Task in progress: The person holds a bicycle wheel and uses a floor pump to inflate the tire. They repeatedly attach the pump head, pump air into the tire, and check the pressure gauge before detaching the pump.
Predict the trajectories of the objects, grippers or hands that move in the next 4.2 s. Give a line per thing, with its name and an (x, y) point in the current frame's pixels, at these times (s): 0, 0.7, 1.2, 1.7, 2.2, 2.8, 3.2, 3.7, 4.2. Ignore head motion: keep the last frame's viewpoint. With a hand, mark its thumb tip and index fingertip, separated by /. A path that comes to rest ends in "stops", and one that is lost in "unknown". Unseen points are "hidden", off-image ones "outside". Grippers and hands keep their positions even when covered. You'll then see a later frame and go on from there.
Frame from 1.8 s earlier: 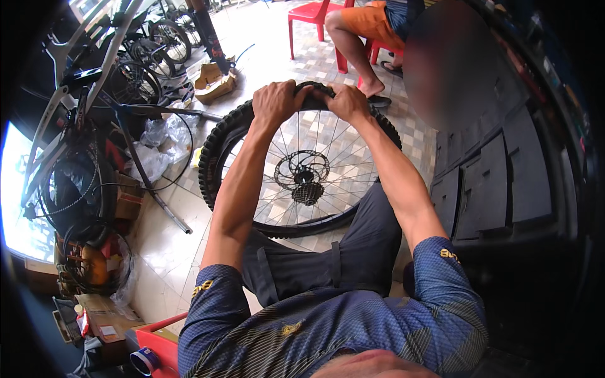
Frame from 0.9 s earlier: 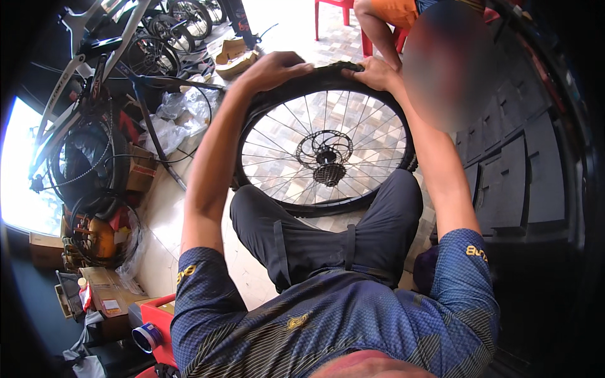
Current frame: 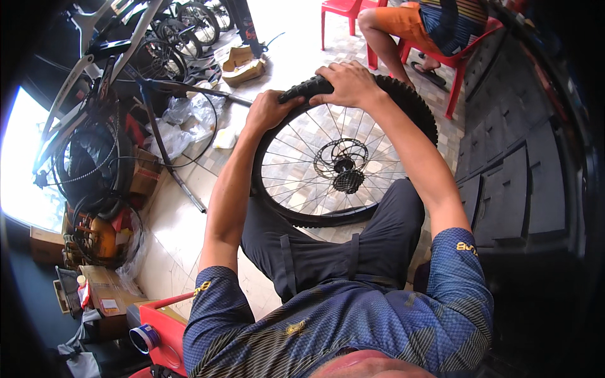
left hand: (302, 100)/(287, 104) (303, 93)/(284, 101) (298, 91)/(285, 98) (301, 89)/(290, 97) (303, 91)/(288, 99) (319, 87)/(298, 92) (319, 80)/(301, 90) (322, 83)/(303, 94) (317, 85)/(294, 94)
right hand: (312, 101)/(322, 71) (309, 91)/(324, 82) (304, 90)/(321, 84) (310, 85)/(322, 82) (310, 93)/(324, 82) (330, 88)/(343, 82) (324, 81)/(339, 78) (326, 84)/(339, 76) (351, 88)/(357, 74)

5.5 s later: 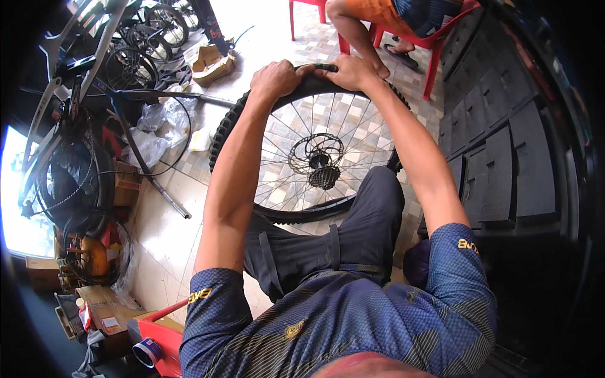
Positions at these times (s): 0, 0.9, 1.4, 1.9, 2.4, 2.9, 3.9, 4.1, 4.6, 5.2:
bicycle wheel with knobby black tire: (313, 149) (317, 155) (326, 194) (318, 218) (322, 218) (329, 183) (447, 192) (438, 207) stops
left hand: (313, 68)/(286, 79) (320, 97)/(306, 113) (297, 203)/(284, 171) (315, 241)/(296, 214) (344, 210)/(327, 176) (229, 285)/(207, 269) (161, 295)/(168, 299) (139, 301)/(146, 304) (90, 271)/(98, 276) (64, 237)/(68, 242)
right hand: (314, 75)/(329, 70) (336, 103)/(350, 95) (367, 186)/(364, 152) (393, 189)/(374, 164) (352, 218)/(331, 171) (358, 167)/(357, 139) (469, 177)/(484, 162) (306, 182)/(321, 155) (166, 195)/(179, 190) (110, 183)/(117, 181)

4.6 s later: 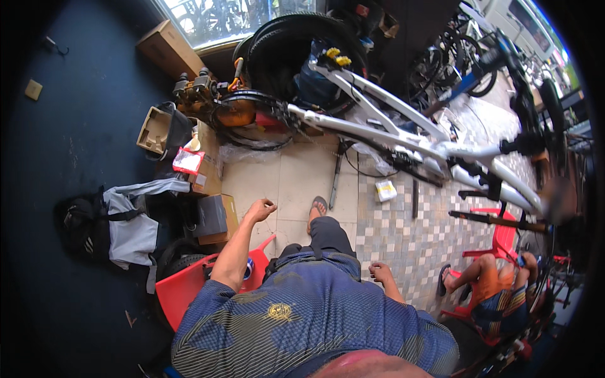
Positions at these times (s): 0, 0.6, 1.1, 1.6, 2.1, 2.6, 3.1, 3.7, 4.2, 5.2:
blue tire inflator with gauge and hose: hidden hidden (304, 105) (299, 100) (294, 88) (285, 163) (301, 311) (338, 351) outside (347, 361)
left hand: (277, 207)/(272, 205) (255, 104)/(252, 108) (317, 112)/(319, 116) (304, 103)/(308, 103) (279, 116)/(277, 115) (264, 182)/(262, 182) (285, 274)/(296, 276) (338, 314)/(348, 317) (354, 352)/(363, 356) outside/(369, 374)
right hand: (367, 266)/(370, 264) (361, 217)/(362, 217) (224, 278)/(224, 281) (224, 265)/(225, 267) (272, 242)/(272, 243) (271, 249)/(276, 249) (295, 311)/(303, 302) (351, 348)/(352, 349) outside (348, 366)/(348, 371)

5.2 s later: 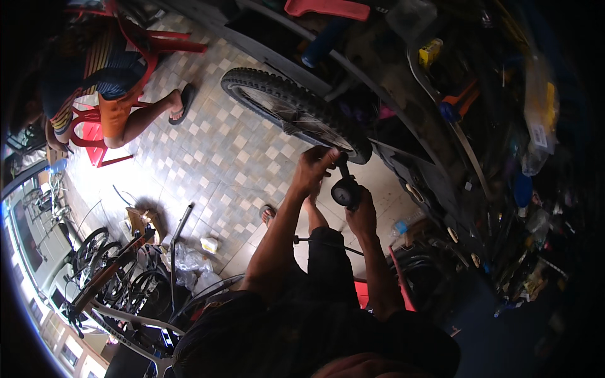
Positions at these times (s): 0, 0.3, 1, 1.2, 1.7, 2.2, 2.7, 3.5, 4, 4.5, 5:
bicycle wheel with knobby black tire: (297, 115) (297, 115) (285, 129) (281, 134) (241, 181) (229, 220) (220, 218) (224, 219) (246, 217) (232, 204) (228, 203)
blue tire inflator with gauge and hose: (347, 193) (342, 198) (352, 223) (338, 226) (308, 243) (254, 249) (225, 245) (235, 241) (277, 225) (261, 227) (233, 223)
left hand: (336, 149)/(334, 155) (321, 154)/(330, 150) (301, 135)/(303, 127) (316, 158)/(325, 150) (211, 225)/(205, 217) (216, 255)/(201, 246) (200, 249)/(202, 241) (212, 251)/(208, 247) (218, 200)/(217, 199) (231, 254)/(215, 241) (211, 238)/(198, 236)
right hand: (348, 203)/(357, 186) (340, 207)/(343, 186) (344, 227)/(347, 213) (332, 232)/(337, 213) (307, 248)/(304, 232) (261, 260)/(256, 248) (238, 242)/(225, 230) (245, 245)/(243, 234) (287, 234)/(285, 222) (276, 229)/(272, 214) (249, 223)/(245, 211)

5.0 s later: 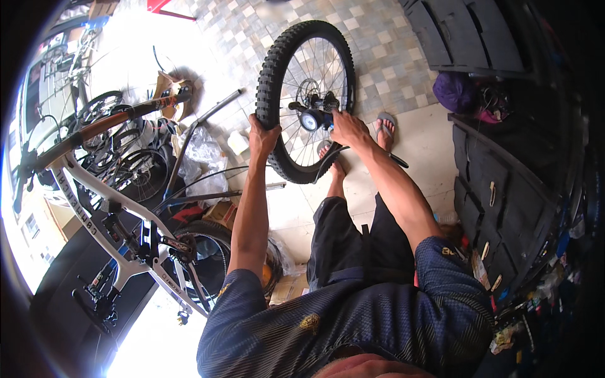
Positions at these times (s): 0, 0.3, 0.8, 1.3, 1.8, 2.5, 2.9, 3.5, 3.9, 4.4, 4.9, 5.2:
bicycle wheel with knobby black tire: (306, 100) (306, 102) (306, 102) (307, 103) (307, 103) (307, 104) (310, 105) (312, 106) (314, 108) (319, 109) (326, 114) (324, 113)
blue tire inflator with gauge and hose: (314, 121) (310, 122) (307, 122) (310, 123) (310, 122) (313, 124) (316, 125) (320, 128) (323, 131) (334, 132) (348, 138) (348, 136)
left hand: (277, 126)/(258, 116) (280, 128)/(262, 118) (281, 128)/(264, 120) (284, 128)/(267, 120) (283, 128)/(265, 120) (287, 129)/(267, 120) (291, 130)/(270, 121) (295, 134)/(273, 124) (300, 133)/(277, 127) (310, 134)/(288, 128) (321, 111)/(322, 115) (322, 110)/(323, 113)
right hand: (335, 130)/(337, 116) (334, 129)/(333, 121) (331, 127)/(330, 119) (331, 132)/(333, 119) (330, 132)/(332, 119) (331, 134)/(333, 121) (334, 134)/(337, 122) (337, 138)/(338, 120) (341, 140)/(342, 124) (352, 142)/(349, 124) (365, 146)/(364, 130) (364, 144)/(363, 128)

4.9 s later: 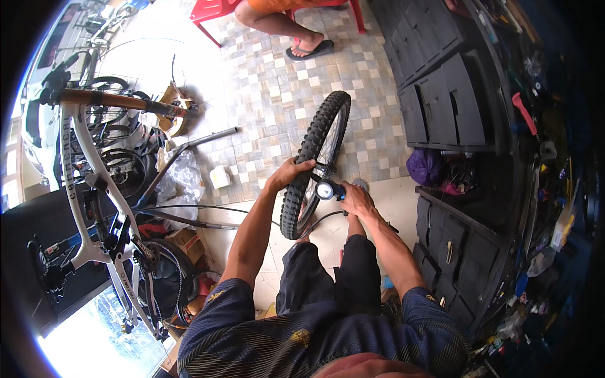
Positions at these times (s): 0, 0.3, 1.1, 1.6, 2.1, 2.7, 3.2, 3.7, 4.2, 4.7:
blue tire inflator with gauge and hose: (328, 191) (328, 189) (329, 186) (335, 182) (337, 183) (339, 181) (342, 180) (365, 186) (361, 182) (350, 183)
left hand: (313, 162)/(310, 166) (314, 161)/(312, 165) (311, 156)/(307, 166) (319, 154)/(316, 165) (323, 153)/(317, 164) (326, 154)/(319, 163) (327, 153)/(321, 160) (313, 157)/(295, 145) (308, 151)/(289, 140) (310, 149)/(291, 129)
right hand: (341, 200)/(342, 186) (340, 198)/(342, 184) (335, 192)/(340, 180) (341, 190)/(345, 181) (341, 191)/(348, 180) (344, 190)/(350, 181) (347, 190)/(357, 185) (366, 202)/(372, 204) (362, 194)/(369, 193) (354, 200)/(358, 186)

